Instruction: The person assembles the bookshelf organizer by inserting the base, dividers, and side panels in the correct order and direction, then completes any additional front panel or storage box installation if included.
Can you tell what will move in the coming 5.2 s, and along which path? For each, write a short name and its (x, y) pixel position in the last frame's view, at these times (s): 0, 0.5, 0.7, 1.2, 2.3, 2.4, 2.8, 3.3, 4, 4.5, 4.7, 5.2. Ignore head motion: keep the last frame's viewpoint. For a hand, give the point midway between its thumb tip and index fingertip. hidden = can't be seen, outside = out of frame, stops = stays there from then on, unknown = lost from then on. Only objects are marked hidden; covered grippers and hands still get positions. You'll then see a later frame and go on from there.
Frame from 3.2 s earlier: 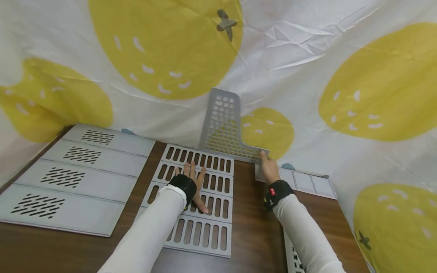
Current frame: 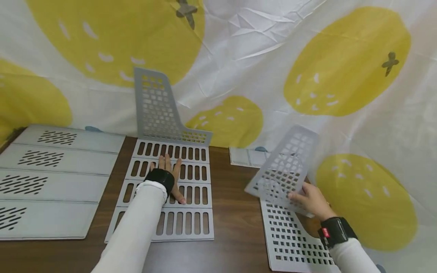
gray L-shaped perforated divider: (285, 174) (245, 150) (240, 149) (237, 147) (231, 142) (231, 142) (232, 145) (230, 144) (212, 140) (204, 136) (204, 139) (194, 135)
right hand: (282, 189) (250, 165) (246, 164) (243, 162) (240, 157) (243, 155) (251, 158) (251, 158) (236, 156) (222, 154) (219, 153) (209, 149)

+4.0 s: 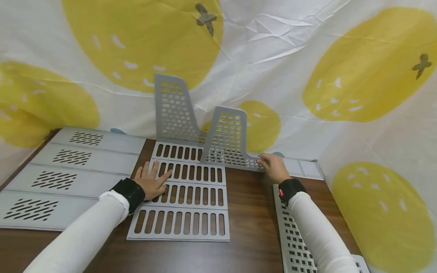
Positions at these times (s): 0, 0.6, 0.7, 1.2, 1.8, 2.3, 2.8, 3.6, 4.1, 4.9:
gray L-shaped perforated divider: (227, 143) (219, 139) (219, 142) (209, 137) (206, 137) (194, 134) (186, 132) (172, 131) stops
right hand: (251, 159) (237, 157) (234, 156) (224, 151) (221, 150) (213, 150) (206, 148) (193, 147) (211, 149) (311, 237)

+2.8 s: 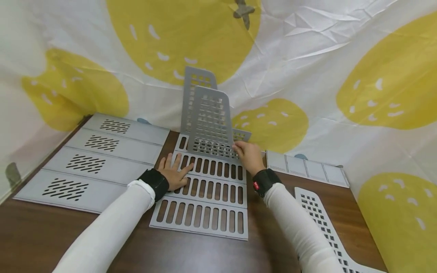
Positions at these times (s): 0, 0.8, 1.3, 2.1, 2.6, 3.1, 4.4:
gray L-shaped perforated divider: (211, 127) (197, 125) (199, 125) (203, 123) stops
gray L-shaped perforated divider: (326, 231) (326, 231) (326, 231) (326, 231) (384, 249) (326, 177) (296, 166)
right hand: (228, 145) (215, 142) (234, 146) (334, 246) (352, 233) (305, 188) (288, 175)

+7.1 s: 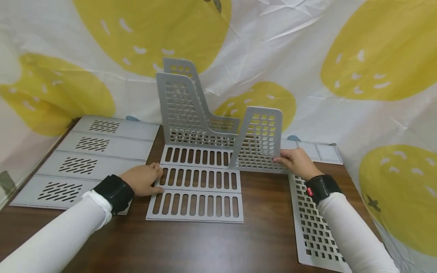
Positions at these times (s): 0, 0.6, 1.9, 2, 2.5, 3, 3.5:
gray L-shaped perforated divider: (259, 145) (247, 144) (227, 141) (224, 141) (212, 138) (200, 138) (190, 137)
right hand: (271, 161) (261, 161) (244, 158) (242, 158) (232, 157) (221, 156) (211, 156)

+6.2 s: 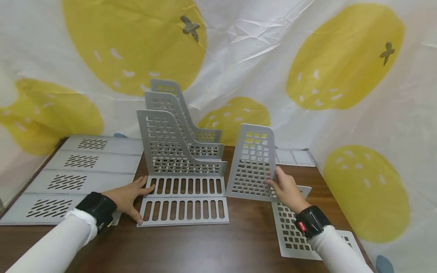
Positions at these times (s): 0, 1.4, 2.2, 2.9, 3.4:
gray L-shaped perforated divider: (254, 171) (209, 171) (192, 171) (168, 169) hidden
left hand: (152, 199) (143, 197) unknown
right hand: (260, 173) (219, 177) (205, 179) (184, 180) unknown

